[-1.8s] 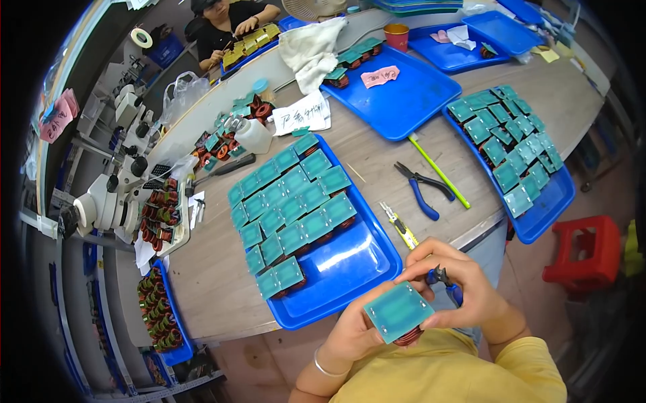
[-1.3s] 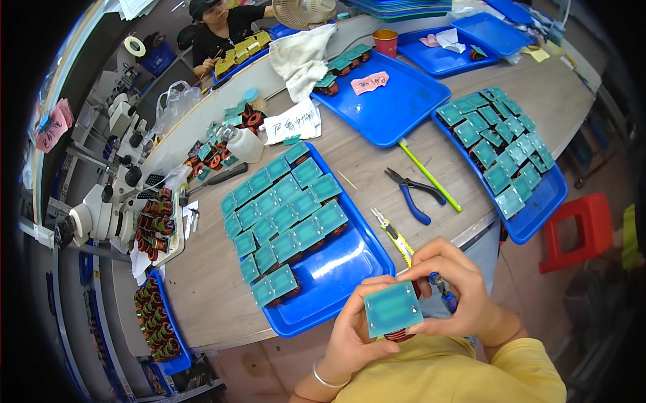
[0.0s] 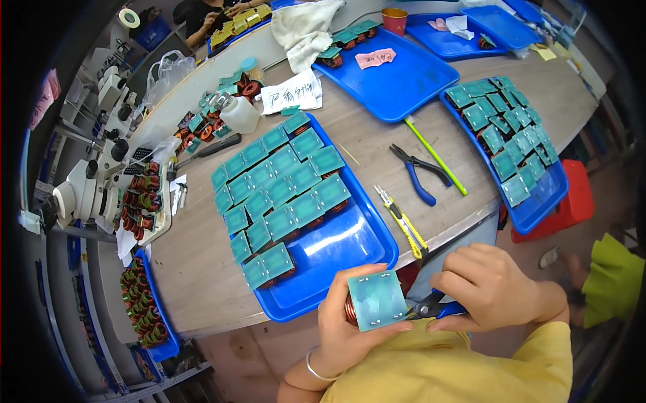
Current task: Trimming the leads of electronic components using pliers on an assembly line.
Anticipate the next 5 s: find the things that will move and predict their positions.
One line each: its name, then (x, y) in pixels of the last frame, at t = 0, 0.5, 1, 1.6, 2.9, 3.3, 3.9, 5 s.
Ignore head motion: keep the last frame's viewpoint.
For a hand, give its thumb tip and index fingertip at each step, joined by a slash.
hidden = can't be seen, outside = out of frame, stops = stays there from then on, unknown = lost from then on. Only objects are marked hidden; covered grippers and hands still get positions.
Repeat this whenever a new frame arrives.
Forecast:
copper coil inductor with green base: (376, 300) (381, 305) (388, 306) (389, 297) (403, 311) (402, 330) (406, 339) (409, 333)
small blue-handled flush cutters: (436, 307) (434, 311) (436, 311) (428, 303) (430, 323) (444, 301) (444, 309) (437, 311)
left hand: (414, 325)/(377, 266) (422, 332)/(380, 271) (425, 324)/(395, 269) (418, 320)/(392, 271) (425, 339)/(405, 282) (425, 366)/(408, 293) (424, 365)/(419, 300) (429, 362)/(421, 299)
right hand: (428, 332)/(439, 285) (431, 334)/(445, 291) (433, 331)/(453, 292) (421, 320)/(446, 289) (421, 338)/(451, 310) (434, 321)/(462, 288) (435, 326)/(465, 292) (427, 327)/(456, 297)

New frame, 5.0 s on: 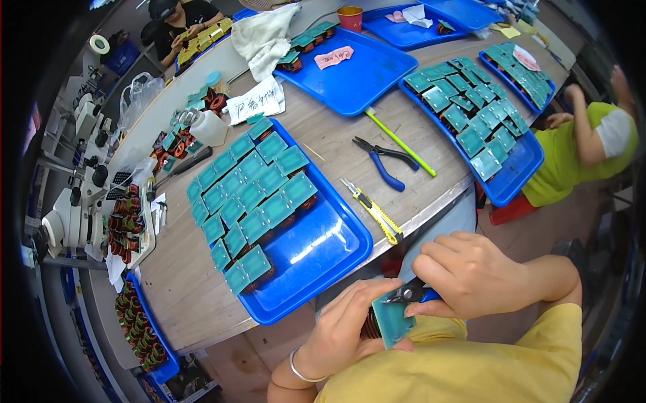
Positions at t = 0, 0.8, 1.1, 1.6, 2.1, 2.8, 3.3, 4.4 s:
copper coil inductor with green base: (390, 318) (388, 296) (381, 290) (386, 305) (390, 314) (374, 297) (357, 265) (326, 243)
small blue-handled flush cutters: (415, 292) (404, 271) (444, 246) (426, 274) (413, 285) (440, 293) (431, 217) (372, 192)
left hand: (416, 346)/(395, 281) (414, 325)/(390, 272) (404, 313)/(379, 268) (412, 354)/(386, 274) (416, 343)/(393, 279) (396, 326)/(378, 263) (295, 278)/(362, 231) (349, 258)/(317, 227)
right hand: (408, 310)/(433, 275) (402, 292)/(419, 258) (429, 269)/(433, 242) (421, 302)/(434, 254) (411, 305)/(432, 268) (424, 308)/(439, 273) (416, 230)/(419, 210) (374, 206)/(378, 187)

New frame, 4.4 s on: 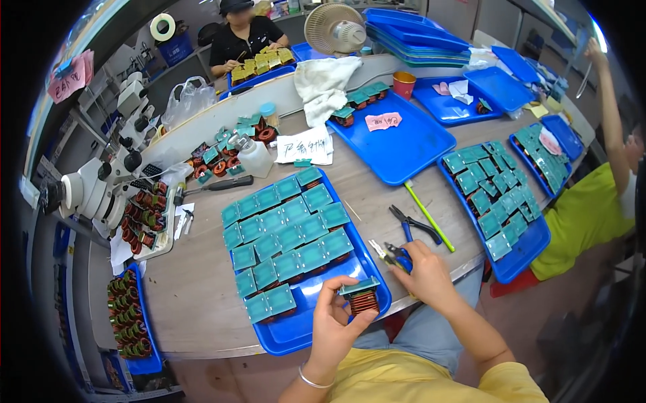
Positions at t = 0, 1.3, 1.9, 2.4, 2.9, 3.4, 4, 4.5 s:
copper coil inductor with green base: (361, 295) (375, 301) (384, 308) (376, 295) (391, 306) (389, 297) (381, 291) (405, 299)
small blue-handled flush cutters: (399, 256) (468, 288) (482, 289) (474, 297) (454, 266) (452, 252) (437, 248) (427, 308)
lime green toothbrush: (430, 217) (418, 288) (444, 280) (433, 282) (421, 248) (418, 232) (410, 235) (417, 233)
left hand: (379, 311)/(355, 280) (389, 317)/(367, 288) (385, 327)/(376, 286) (384, 316)/(360, 276) (402, 333)/(372, 284) (367, 298)/(394, 278) (357, 294)/(379, 273) (385, 300)/(379, 266)
right hand: (398, 268)/(405, 252) (464, 290)/(454, 281) (462, 290)/(463, 284) (451, 294)/(453, 287) (441, 270)/(443, 260) (440, 253)/(443, 245) (435, 249)/(437, 239) (403, 320)/(408, 279)

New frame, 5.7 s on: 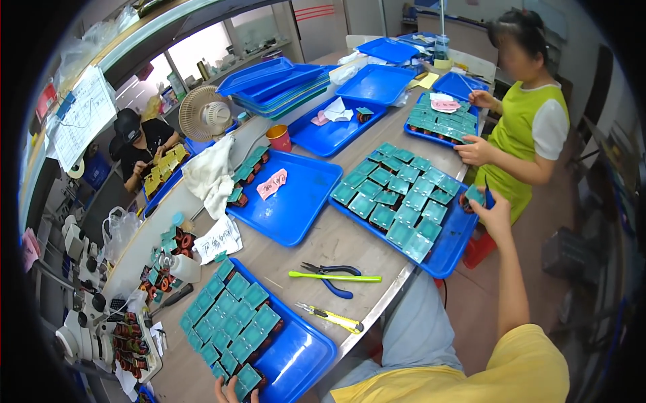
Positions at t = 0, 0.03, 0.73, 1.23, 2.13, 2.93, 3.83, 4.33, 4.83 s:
copper coil inductor with green base: (473, 197) (472, 202) (443, 247) (433, 260) stops
small blue-handled flush cutters: (489, 197) (487, 202) (462, 238) (474, 240) (353, 347) (364, 339) (364, 355) (342, 348) (345, 386)
copper coil inductor with green base: (249, 378) (249, 378) (253, 381) (264, 387) (302, 372) (330, 369) (320, 383) (305, 382) (295, 392)
copper coil inductor with green base: (237, 390) (237, 390) (243, 394) (254, 399) (246, 394) stops
left hand: (254, 393)/(233, 381) (255, 394)/(234, 382) (269, 387)/(243, 385) (283, 391)/(255, 388) (279, 381)/(310, 350) (293, 365)/(327, 339) (350, 401)/(306, 362) (293, 401)/(305, 353) (277, 383)/(308, 368)
right hand: (471, 203)/(478, 191) (470, 210)/(476, 197) (452, 246)/(455, 226) (461, 248)/(466, 225) (334, 379)/(314, 343) (341, 381)/(321, 339) (342, 401)/(325, 351) (328, 388)/(304, 343) outside/(298, 375)

